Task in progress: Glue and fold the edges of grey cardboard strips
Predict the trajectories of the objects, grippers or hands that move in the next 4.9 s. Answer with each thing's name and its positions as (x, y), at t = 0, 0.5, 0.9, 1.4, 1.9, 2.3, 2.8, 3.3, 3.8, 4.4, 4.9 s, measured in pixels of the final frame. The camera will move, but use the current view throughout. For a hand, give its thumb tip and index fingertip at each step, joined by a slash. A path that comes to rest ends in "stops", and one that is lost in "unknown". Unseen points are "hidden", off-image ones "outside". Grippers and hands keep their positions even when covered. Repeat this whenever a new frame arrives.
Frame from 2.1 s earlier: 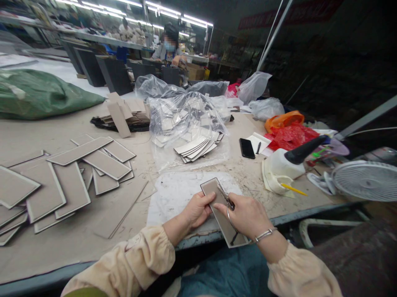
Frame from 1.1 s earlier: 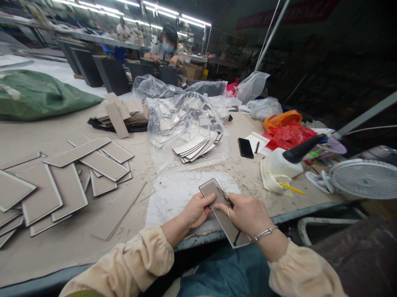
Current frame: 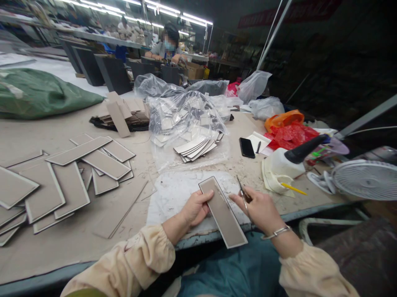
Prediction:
grey cardboard panel with white edging: (223, 212) (212, 209) (212, 210) (213, 214) (212, 215) (212, 215) (212, 215) (212, 215) (210, 215) stops
metal scissors: (243, 195) (248, 191) (253, 194) stops
short dark edging offcut: (239, 216) (242, 201) stops
left hand: (216, 193)/(219, 190) (212, 188)/(211, 187) (215, 191)/(213, 187) (209, 195)/(207, 178) (211, 199)/(212, 199) (211, 199)/(214, 197) (211, 202)/(217, 201) (211, 202)/(217, 200) (211, 202)/(218, 195) (209, 200)/(214, 200) (210, 200)/(212, 202)
right hand: (231, 196)/(240, 200) (244, 194)/(242, 186) (225, 203)/(217, 195) (219, 207)/(218, 203) (219, 208)/(218, 198) (220, 207)/(217, 199) (219, 208)/(217, 206) (220, 209)/(218, 211) (222, 215)/(216, 214) (226, 204)/(217, 192) (218, 204)/(212, 199)

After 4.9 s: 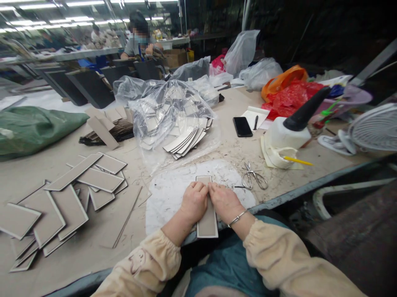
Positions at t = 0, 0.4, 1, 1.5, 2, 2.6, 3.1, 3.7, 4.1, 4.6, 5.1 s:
grey cardboard panel with white edging: (207, 208) (207, 207) (206, 207) (206, 206) (205, 208) (205, 207) (205, 208) (208, 212) (205, 208) (214, 215) (224, 217)
left hand: (206, 193)/(208, 194) (205, 193)/(208, 196) (200, 204)/(204, 194) (200, 215)/(204, 203) (200, 215)/(204, 202) (200, 214)/(204, 202) (200, 215)/(204, 202) (208, 194)/(209, 182) (204, 188)/(204, 178) (211, 187)/(202, 187) (218, 188)/(207, 183)
right hand: (215, 194)/(209, 190) (217, 200)/(209, 193) (224, 206)/(212, 199) (216, 213)/(212, 209) (221, 209)/(210, 205) (218, 191)/(208, 182) (212, 190)/(204, 188) (223, 195)/(215, 194) (220, 198)/(213, 195) (217, 199)/(215, 202) (222, 199)/(227, 209)

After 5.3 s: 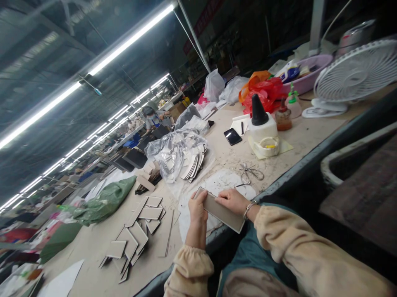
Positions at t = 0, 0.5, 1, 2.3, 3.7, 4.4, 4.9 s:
left hand: (208, 190)/(203, 190) (210, 192)/(208, 189) (207, 197)/(198, 189) (215, 213)/(214, 201) stops
right hand: (216, 198)/(223, 205) (215, 194)/(224, 202) (219, 208)/(218, 207) (223, 204)/(216, 203) (219, 197)/(213, 192) (224, 210)/(218, 205) (224, 208)/(220, 209)

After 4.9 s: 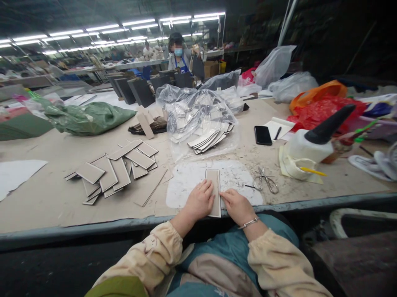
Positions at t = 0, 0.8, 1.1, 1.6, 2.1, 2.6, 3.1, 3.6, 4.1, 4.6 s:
left hand: (213, 196)/(215, 186) (212, 197)/(216, 186) (211, 196)/(216, 187) (212, 197)/(216, 187) (212, 196)/(216, 187) (212, 196)/(215, 192) (213, 196)/(214, 192) (212, 196)/(215, 192) (210, 193)/(217, 187) (210, 181)/(217, 177)
right hand: (225, 197)/(218, 195) (223, 190)/(224, 194) (223, 190)/(224, 195) (221, 190)/(221, 193) (225, 190)/(222, 189) (222, 196)/(216, 191) (221, 191)/(216, 182) (222, 199)/(215, 192) (230, 196)/(224, 192) (227, 198)/(222, 196)

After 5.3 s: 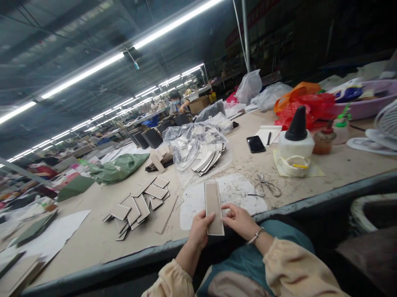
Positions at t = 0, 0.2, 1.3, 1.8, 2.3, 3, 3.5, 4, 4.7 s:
grey cardboard panel with white edging: (214, 209) (214, 212) (145, 200) (148, 196) stops
yellow glue brush: (298, 166) (298, 166) (298, 166) (298, 166) (298, 166) (317, 155) hidden hidden (210, 195)
left hand: (216, 213)/(217, 210) (215, 219)/(217, 216) (140, 201)/(134, 199) (192, 169)/(192, 171) (195, 167)/(191, 166) (200, 201)/(197, 195) (200, 210)/(201, 204) (200, 215)/(203, 212) (199, 215)/(204, 213)
right hand: (223, 218)/(221, 211) (227, 202)/(229, 206) (224, 208)/(222, 211) (224, 209)/(223, 217) (296, 175)/(312, 166) (306, 153)/(308, 160) unknown

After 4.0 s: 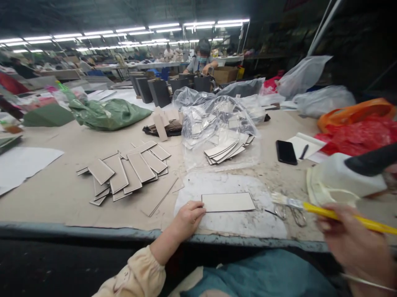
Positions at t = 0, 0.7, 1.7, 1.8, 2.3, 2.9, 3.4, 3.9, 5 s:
yellow glue brush: hidden (226, 199) (251, 202) (236, 203) (254, 204) (276, 208) (279, 210) (273, 206) (275, 203)
left hand: (203, 214)/(208, 211) (202, 214)/(208, 213) (203, 214)/(207, 214) (203, 214)/(207, 214) (202, 214)/(206, 215) (203, 213)/(207, 214) (204, 213)/(207, 215) (203, 213)/(207, 214) (152, 203)/(149, 194)

